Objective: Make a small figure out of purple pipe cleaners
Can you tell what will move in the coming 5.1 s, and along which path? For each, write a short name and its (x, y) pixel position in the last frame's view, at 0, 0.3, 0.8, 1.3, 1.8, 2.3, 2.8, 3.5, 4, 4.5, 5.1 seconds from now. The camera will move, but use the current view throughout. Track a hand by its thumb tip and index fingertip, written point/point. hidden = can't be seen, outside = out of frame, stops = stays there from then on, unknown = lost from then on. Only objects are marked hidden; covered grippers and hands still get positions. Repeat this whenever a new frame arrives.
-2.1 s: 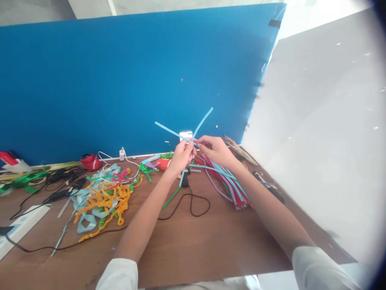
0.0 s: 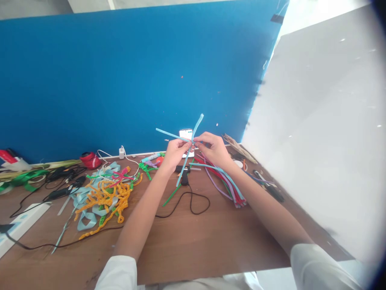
light blue pipe cleaner: (192, 140) (192, 142) (190, 146) (191, 147) (191, 148) (193, 147) (194, 145) (197, 145) (197, 148) (201, 144) (201, 148)
light blue pipe cleaner: (196, 143) (197, 144) (198, 147) (199, 147) (198, 148) (198, 147) (199, 146) (201, 146) (201, 148) (203, 143) (205, 150)
left hand: (195, 142)/(193, 144) (195, 142)/(193, 146) (194, 145)/(193, 147) (192, 144)/(193, 147) (192, 145)/(194, 146) (196, 149)/(197, 145) (198, 148)/(195, 147) (199, 148)/(200, 152) (199, 152)/(201, 154) (200, 149)/(200, 156) (197, 152)/(197, 158)
right hand: (197, 143)/(191, 143) (197, 143)/(191, 145) (199, 145)/(188, 146) (197, 147)/(188, 147) (198, 148)/(188, 147) (201, 146)/(190, 147) (198, 146)/(191, 144) (199, 146)/(193, 143) (199, 148)/(194, 143) (203, 145)/(196, 143) (200, 150)/(195, 150)

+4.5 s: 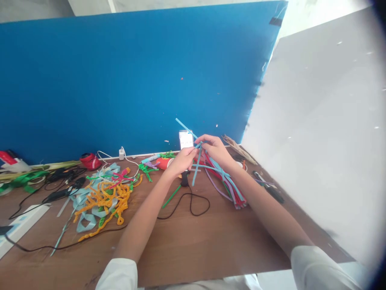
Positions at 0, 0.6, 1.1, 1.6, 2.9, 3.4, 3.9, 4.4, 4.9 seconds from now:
light blue pipe cleaner: (201, 145) (201, 149) (203, 145) (204, 141) (206, 145) (208, 142) stops
left hand: (200, 150)/(200, 157) (197, 153)/(197, 159) (197, 151)/(197, 159) (200, 147)/(197, 157) (196, 153)/(196, 162) (195, 155)/(193, 164) (194, 157)/(193, 166) (193, 159)/(193, 168) (199, 158)/(197, 167)
right hand: (203, 147)/(196, 144) (200, 151)/(195, 151) (205, 147)/(201, 147) (204, 144)/(202, 145) (207, 148)/(201, 145) (211, 145)/(204, 142) stops

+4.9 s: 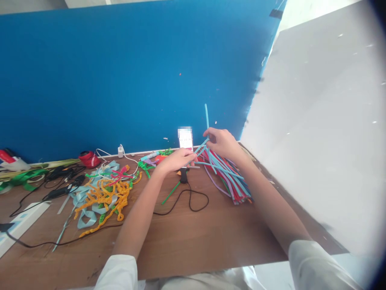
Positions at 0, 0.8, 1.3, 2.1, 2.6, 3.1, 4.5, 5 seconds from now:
light blue pipe cleaner: (207, 139) (209, 136) (210, 133) (209, 133) (209, 134) (210, 134) (214, 133) (211, 134)
left hand: (197, 155)/(196, 164) (196, 152)/(195, 161) (196, 148)/(195, 157) (198, 151)/(197, 160) (197, 153)/(193, 162) (196, 151)/(193, 159) (194, 150)/(193, 158) (187, 143)/(188, 148)
right hand: (210, 142)/(204, 138) (210, 138)/(205, 136) (209, 135)/(206, 133) (209, 135)/(206, 133) (210, 135)/(206, 133) (211, 135)/(206, 133) (215, 135)/(209, 132) (208, 138)/(205, 137)

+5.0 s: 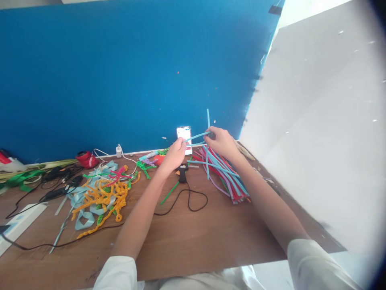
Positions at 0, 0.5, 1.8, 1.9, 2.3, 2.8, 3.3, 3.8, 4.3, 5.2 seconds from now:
light blue pipe cleaner: (209, 134) (207, 138) (206, 139) (206, 139) (186, 127) (200, 132) (198, 145) (195, 148) stops
light blue pipe cleaner: (209, 139) (205, 141) (204, 141) (205, 142) (211, 164) (208, 169) stops
left hand: (185, 143)/(187, 147) (184, 137)/(181, 145) (182, 139)/(180, 149) (181, 138)/(178, 149) (162, 130)/(166, 138) (173, 133)/(176, 142) (185, 138)/(181, 149) (190, 142)/(188, 153) (189, 142)/(185, 150) (191, 142)/(191, 146)
right hand: (207, 137)/(204, 137) (203, 141)/(198, 140) (204, 143)/(198, 132) (204, 142)/(200, 132) (212, 153)/(204, 151) (203, 147)/(202, 142) (193, 150)/(190, 143) (191, 151)/(191, 150) (193, 148)/(196, 149) (194, 146)/(197, 150)

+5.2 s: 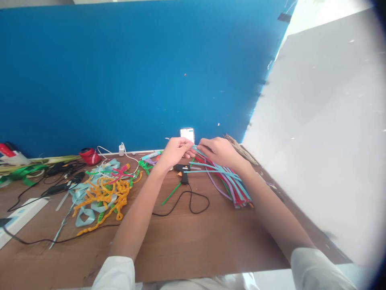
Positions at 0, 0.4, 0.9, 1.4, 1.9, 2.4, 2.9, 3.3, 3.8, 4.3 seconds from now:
light blue pipe cleaner: (197, 149) (195, 149) (195, 148) (194, 149) (194, 149) (193, 147) (194, 153) (189, 154) (191, 152) (195, 151)
left hand: (196, 143)/(195, 148) (195, 144)/(195, 148) (194, 144)/(195, 150) (192, 145)/(193, 153) (190, 148)/(191, 155) (186, 146)/(185, 156) (192, 154)/(189, 163) (187, 158)/(181, 165) (190, 157)/(185, 165) (192, 152)/(188, 158)
right hand: (198, 147)/(201, 151) (196, 151)/(198, 152) (198, 148)/(198, 150) (198, 151)/(198, 153) (196, 149)/(198, 153) (201, 147)/(201, 151) (196, 153)/(198, 156) (190, 158)/(190, 158) (193, 154)/(195, 159) (196, 150)/(199, 155)

